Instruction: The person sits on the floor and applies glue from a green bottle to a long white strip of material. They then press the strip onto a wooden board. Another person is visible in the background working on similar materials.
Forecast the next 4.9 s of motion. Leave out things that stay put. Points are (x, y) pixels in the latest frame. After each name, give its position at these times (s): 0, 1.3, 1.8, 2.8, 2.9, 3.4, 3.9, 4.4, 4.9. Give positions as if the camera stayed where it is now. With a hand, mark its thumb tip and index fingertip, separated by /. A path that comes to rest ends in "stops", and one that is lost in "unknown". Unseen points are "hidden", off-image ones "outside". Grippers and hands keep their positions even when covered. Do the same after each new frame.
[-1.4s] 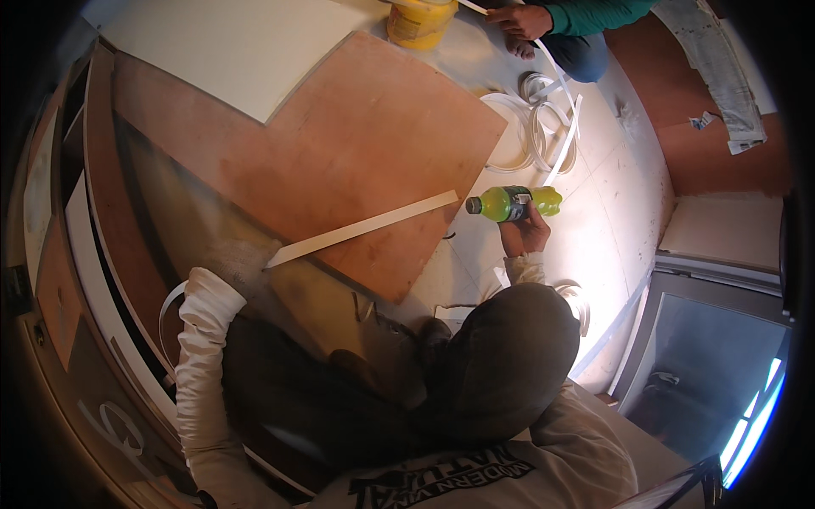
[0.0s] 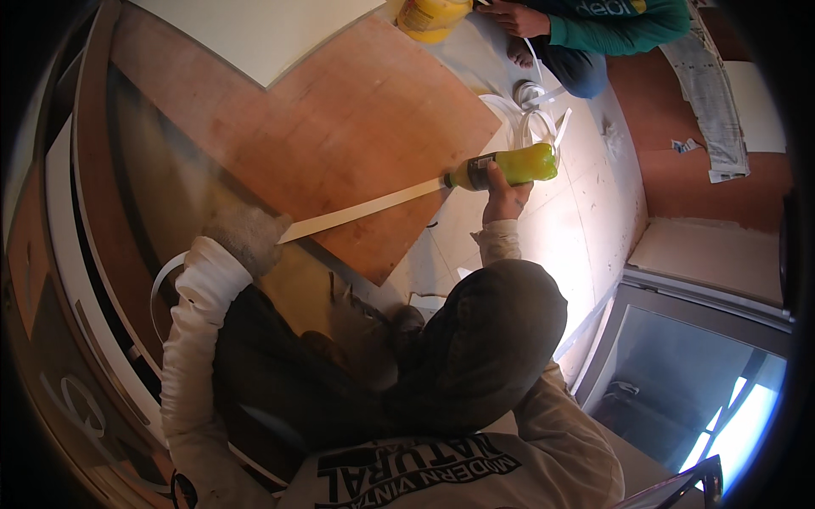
green plastic glue bottle: (504, 168) (518, 189) (497, 167) (494, 160) (486, 158) (487, 161) (545, 159) (477, 165) (483, 164)
long white edge-banding strip: (318, 224) (312, 238) (305, 243) (319, 235) (314, 238) (314, 238) (322, 233) (317, 237) (315, 240)
left hand: (273, 243)/(273, 228) (377, 208)/(385, 195) (388, 207)/(390, 197) (406, 198)/(406, 187) (405, 198)/(405, 186) (403, 197)/(402, 185) (405, 198)/(407, 187) stops
right hand: (492, 166)/(514, 159) (533, 182)/(525, 174) (467, 172)/(493, 155) (467, 168)/(494, 149) (463, 169)/(491, 149) (461, 172)/(486, 149) (524, 158)/(552, 151) (450, 176)/(475, 152) (457, 176)/(480, 154)

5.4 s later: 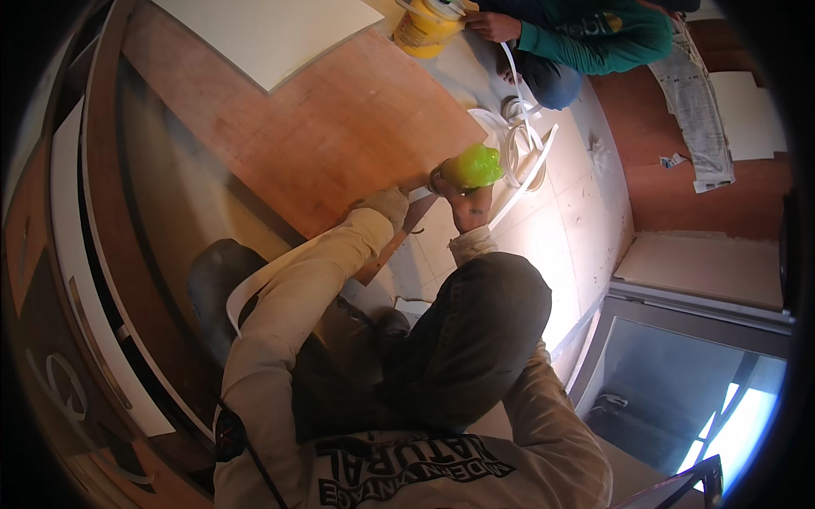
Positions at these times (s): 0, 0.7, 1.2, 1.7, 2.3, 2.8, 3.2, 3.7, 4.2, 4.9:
green plastic glue bottle: (469, 171) (497, 161) (490, 166) (495, 162) (475, 169) (509, 161) (461, 165) (437, 174) (536, 162) (485, 161)
long white edge-banding strip: (312, 242) (313, 229) (314, 231) (315, 231) (318, 231) (320, 229) (321, 229) (314, 226) (316, 225) (332, 217)
left hand: (396, 207)/(394, 198) (375, 203)/(370, 196) (374, 205)/(372, 200) (376, 204)/(374, 201) (382, 209)/(379, 202) (383, 211)/(379, 207) (386, 205)/(383, 196) (383, 201)/(383, 190) (380, 207)/(372, 188) (395, 197)/(391, 186)
right hand: (444, 181)/(467, 160) (470, 166)/(496, 152) (460, 173)/(480, 157) (468, 169)/(487, 153) (443, 181)/(459, 163) (485, 162)/(507, 151) (437, 179)/(454, 159) (418, 186)/(444, 158) (515, 161)/(545, 156) (458, 171)/(478, 153)

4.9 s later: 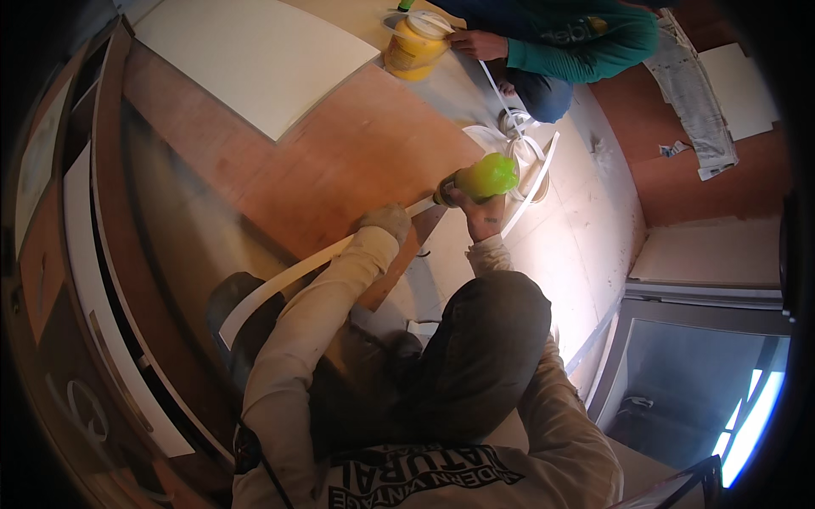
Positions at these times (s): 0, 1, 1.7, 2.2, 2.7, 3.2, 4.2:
green plastic glue bottle: (481, 179) (455, 179) (484, 175) (468, 183) (477, 176) (584, 167) (525, 215)
long white edge-banding strip: (340, 247) (400, 214) (417, 213) stops
left hand: (399, 222)/(395, 212) (385, 230)/(383, 215) (398, 227)/(395, 214) (395, 228)/(391, 214) (396, 228)/(390, 218) (400, 229)/(391, 223) (380, 237)/(375, 227)
right hand: (455, 192)/(473, 173) (434, 198)/(451, 175) (459, 189)/(479, 169) (445, 199)/(464, 173) (451, 193)/(472, 169) (611, 172)/(601, 158) (544, 206)/(535, 198)

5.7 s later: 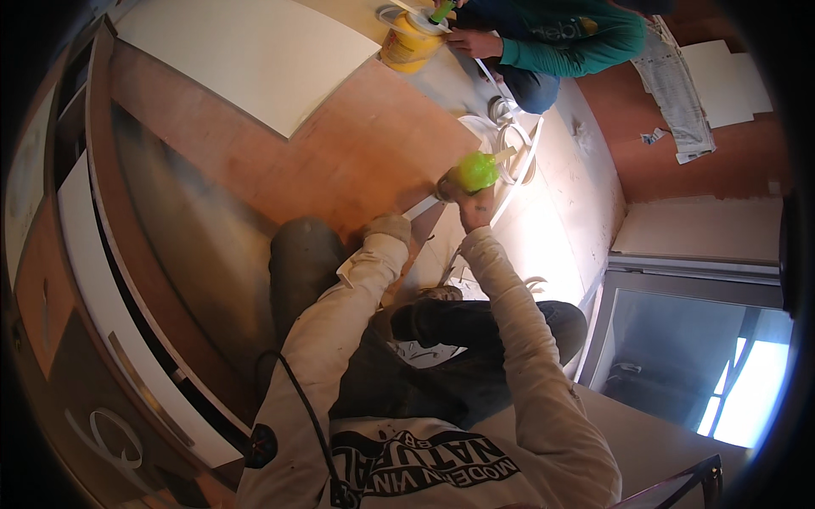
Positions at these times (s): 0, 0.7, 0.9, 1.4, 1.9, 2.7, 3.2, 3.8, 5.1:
green plastic glue bottle: (470, 176) (488, 169) (481, 171) (477, 176) (490, 167) (485, 179) (483, 178) (478, 178) (469, 185)
left hand: (398, 231)/(395, 227) (411, 221)/(406, 214) (398, 235)/(396, 229) (412, 228)/(410, 224) (406, 236)/(402, 230) (410, 229)/(406, 225) (394, 249)/(389, 243) (396, 245)/(392, 237) (399, 247)/(397, 246)
right hand: (450, 186)/(472, 166) (465, 178)/(479, 162) (460, 181)/(474, 163) (457, 186)/(476, 164) (468, 178)/(484, 160) (464, 191)/(477, 171) (461, 188)/(474, 168) (457, 191)/(470, 171) (449, 198)/(464, 178)

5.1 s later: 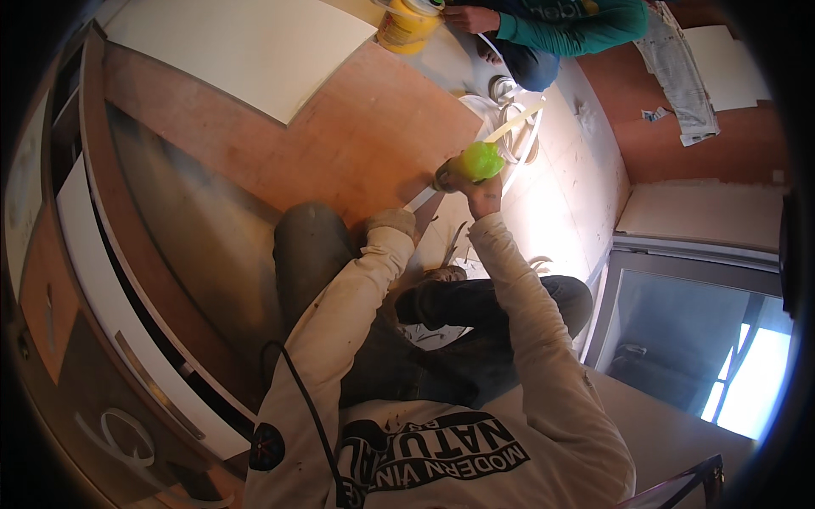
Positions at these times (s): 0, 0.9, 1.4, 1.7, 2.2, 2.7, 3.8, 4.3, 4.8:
green plastic glue bottle: (472, 165) (479, 162) (467, 168) (459, 169) (462, 180) (446, 186) (486, 171) (458, 183) (442, 188)
long white edge-banding strip: (428, 192) (431, 190) (426, 193) (416, 200) (415, 201) (467, 161) (432, 189) (408, 201) (474, 169)
left hand: (404, 229)/(401, 228) (394, 239)/(390, 233) (404, 222)/(394, 209) (398, 224)/(388, 208) (389, 234)/(384, 227) (391, 232)/(387, 231) (394, 208)/(391, 212) (393, 209)/(388, 206) (368, 193)/(362, 189)
right hand: (453, 179)/(467, 159) (454, 175)/(472, 155) (444, 184)/(455, 164) (439, 186)/(451, 162) (443, 192)/(457, 166) (427, 203)/(440, 178) (461, 181)/(472, 167) (431, 199)/(443, 178) (416, 207)/(427, 183)

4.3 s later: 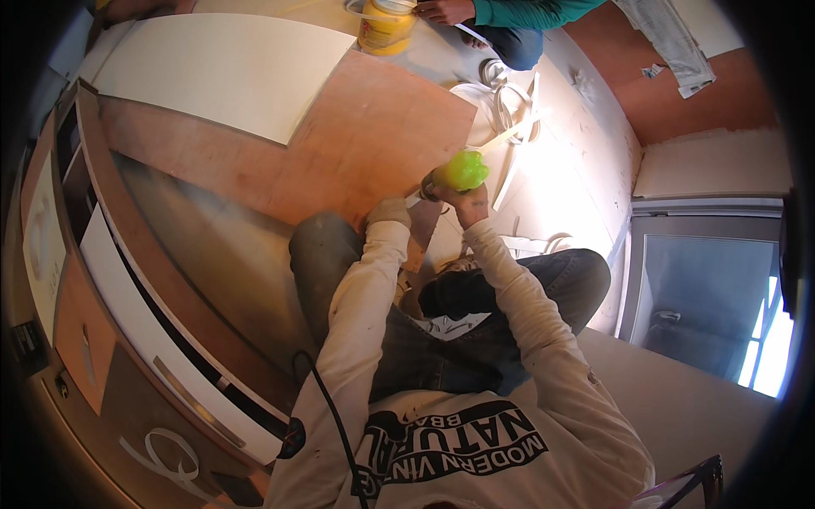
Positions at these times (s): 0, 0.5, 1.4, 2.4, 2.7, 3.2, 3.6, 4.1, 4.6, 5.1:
green plastic glue bottle: (460, 173) (445, 180) (437, 185) (454, 174) (511, 160) (498, 183) (503, 162) (448, 169) (468, 161) (503, 182)
long white edge-banding strip: (418, 197) (476, 157) (469, 160) (483, 153) (452, 174) (469, 163) (439, 182) (473, 159) (436, 183) (470, 164)
left hand: (404, 207)/(399, 205) (377, 196)/(371, 192) (384, 200)/(380, 196) (410, 202)/(404, 197) (414, 204)/(406, 202) (414, 204)/(402, 200) (408, 203)/(400, 201) (396, 201)/(392, 196) (415, 202)/(405, 197) (399, 190)/(391, 183)
right hand: (435, 192)/(445, 171) (422, 203)/(429, 178) (417, 207)/(424, 182) (435, 192)/(447, 170) (499, 165)/(512, 158) (515, 189)/(506, 181) (496, 158)/(512, 155) (428, 183)/(455, 156) (450, 169)/(472, 150) (518, 193)/(512, 184)

